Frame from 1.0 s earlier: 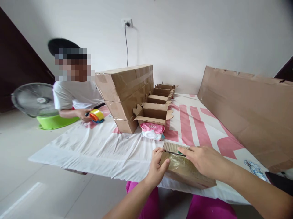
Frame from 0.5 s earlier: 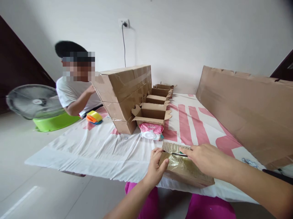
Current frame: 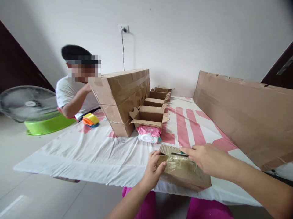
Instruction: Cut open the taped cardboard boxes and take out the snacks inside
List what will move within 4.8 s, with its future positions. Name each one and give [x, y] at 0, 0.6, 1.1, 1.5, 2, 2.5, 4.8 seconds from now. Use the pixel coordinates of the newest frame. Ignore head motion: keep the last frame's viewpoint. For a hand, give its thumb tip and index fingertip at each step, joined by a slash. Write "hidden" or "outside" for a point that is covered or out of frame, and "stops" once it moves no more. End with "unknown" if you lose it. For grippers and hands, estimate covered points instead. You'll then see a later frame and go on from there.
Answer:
green utility knife: [185, 155] [197, 159] [185, 155] [189, 158] [193, 155] hidden hidden
left hand: [166, 161]/[167, 158] [165, 162]/[166, 159] [165, 163]/[166, 158] [165, 163]/[166, 159] [164, 164]/[166, 158] [164, 174]/[168, 170] [157, 165]/[157, 162]
right hand: [193, 155]/[182, 151] [202, 157]/[194, 158] [190, 155]/[182, 155] [194, 157]/[186, 159] [199, 155]/[190, 155] unknown

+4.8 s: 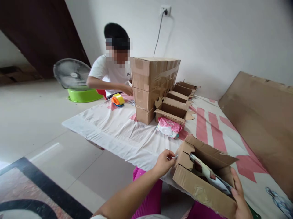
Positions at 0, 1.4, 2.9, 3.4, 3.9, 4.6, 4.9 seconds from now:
small cardboard box with tabbed flaps: [204, 176] hidden [234, 181] [221, 180] [210, 169] [218, 176] [212, 171]
white snack pouch with brown squares: [208, 174] [208, 174] [208, 174] [208, 174] [208, 174] [208, 174] [205, 166]
blue and white sticker scrap: [175, 158] outside outside outside stops
right hand: [233, 186]/[233, 171] outside outside [228, 195]/[231, 174] [213, 187]/[229, 174] [225, 178]/[224, 155] [213, 173]/[213, 167]

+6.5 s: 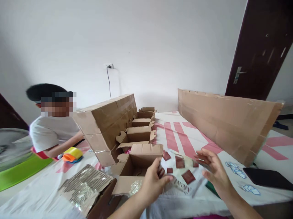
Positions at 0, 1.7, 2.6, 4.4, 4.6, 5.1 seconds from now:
small cardboard box with tabbed flaps: [137, 169] [136, 166] [137, 139] stops
small corrugated cardboard box with blue label: [88, 192] [88, 192] [88, 192] [167, 179] [171, 177] [171, 177]
green utility knife: [212, 187] [212, 187] [212, 187] [212, 187] [212, 187] [200, 175]
white snack pouch with brown squares: [182, 173] [148, 185] [140, 151] [131, 151] stops
left hand: [175, 175]/[169, 160] [141, 194]/[138, 187] [134, 151]/[131, 150] [145, 181]/[143, 172] [151, 179]/[147, 170] [158, 183]/[156, 170]
right hand: [201, 170]/[200, 154] [161, 183]/[157, 174] [160, 179]/[158, 170] [185, 167]/[179, 164] [195, 172]/[194, 170] [206, 181]/[203, 174]

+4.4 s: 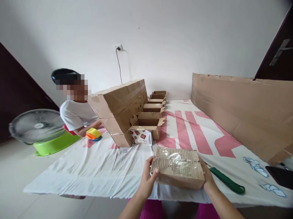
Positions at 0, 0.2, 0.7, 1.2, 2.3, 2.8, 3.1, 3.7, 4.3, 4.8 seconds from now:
small corrugated cardboard box with blue label: [178, 167] [182, 165] [183, 165] [182, 167] [183, 168] [184, 168] [184, 171] [185, 168] stops
green utility knife: [224, 179] [224, 179] [214, 167] [200, 158] [187, 159] [207, 166] [198, 170] [219, 168] [220, 175] [227, 180]
left hand: [156, 166]/[154, 156] [161, 164]/[157, 155] [169, 170]/[168, 158] [174, 179]/[170, 167] [169, 177]/[165, 173] [169, 181]/[168, 176] [168, 181]/[170, 186] [182, 193]/[188, 186] [187, 192]/[193, 187] [188, 192]/[195, 191]
right hand: [197, 158]/[190, 154] [207, 163]/[205, 161] [218, 173]/[215, 165] [210, 166]/[202, 156] [194, 160]/[188, 161] [215, 163]/[220, 171] [202, 165]/[203, 168] [223, 170]/[219, 168] [221, 172]/[218, 166] [218, 199]/[214, 196]

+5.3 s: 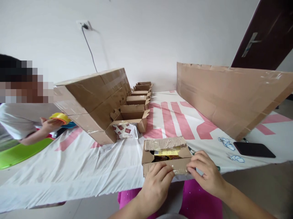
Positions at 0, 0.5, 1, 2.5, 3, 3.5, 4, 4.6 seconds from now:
left hand: [169, 176]/[176, 174] [169, 176]/[176, 174] [171, 178]/[183, 169] [150, 138]/[153, 139] [156, 142]/[155, 144] [161, 155]/[156, 153] [138, 160]/[141, 158] [145, 179]/[149, 170]
right hand: [192, 166]/[189, 170] [190, 164]/[187, 168] [195, 159]/[190, 157] [184, 184]/[178, 175] [193, 144]/[188, 146] [190, 153]/[186, 154] [189, 155]/[185, 154] [177, 157]/[177, 153]

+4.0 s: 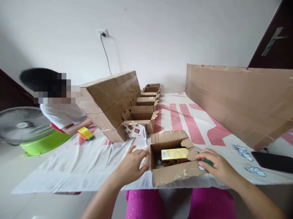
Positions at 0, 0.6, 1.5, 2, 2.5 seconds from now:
small corrugated cardboard box with blue label: [174, 158] [178, 164] [180, 161] [180, 160] [158, 147]
yellow snack box: [174, 155] [174, 155] [174, 155] [177, 156] [220, 129]
left hand: [146, 161]/[149, 159] [153, 181]/[157, 172] [153, 178]/[160, 166] [156, 179]/[159, 163] [137, 158]/[134, 157]
right hand: [200, 161]/[195, 159] [186, 162]/[186, 158] [208, 147]/[203, 142] [188, 162]/[183, 154] [226, 141]/[223, 130]

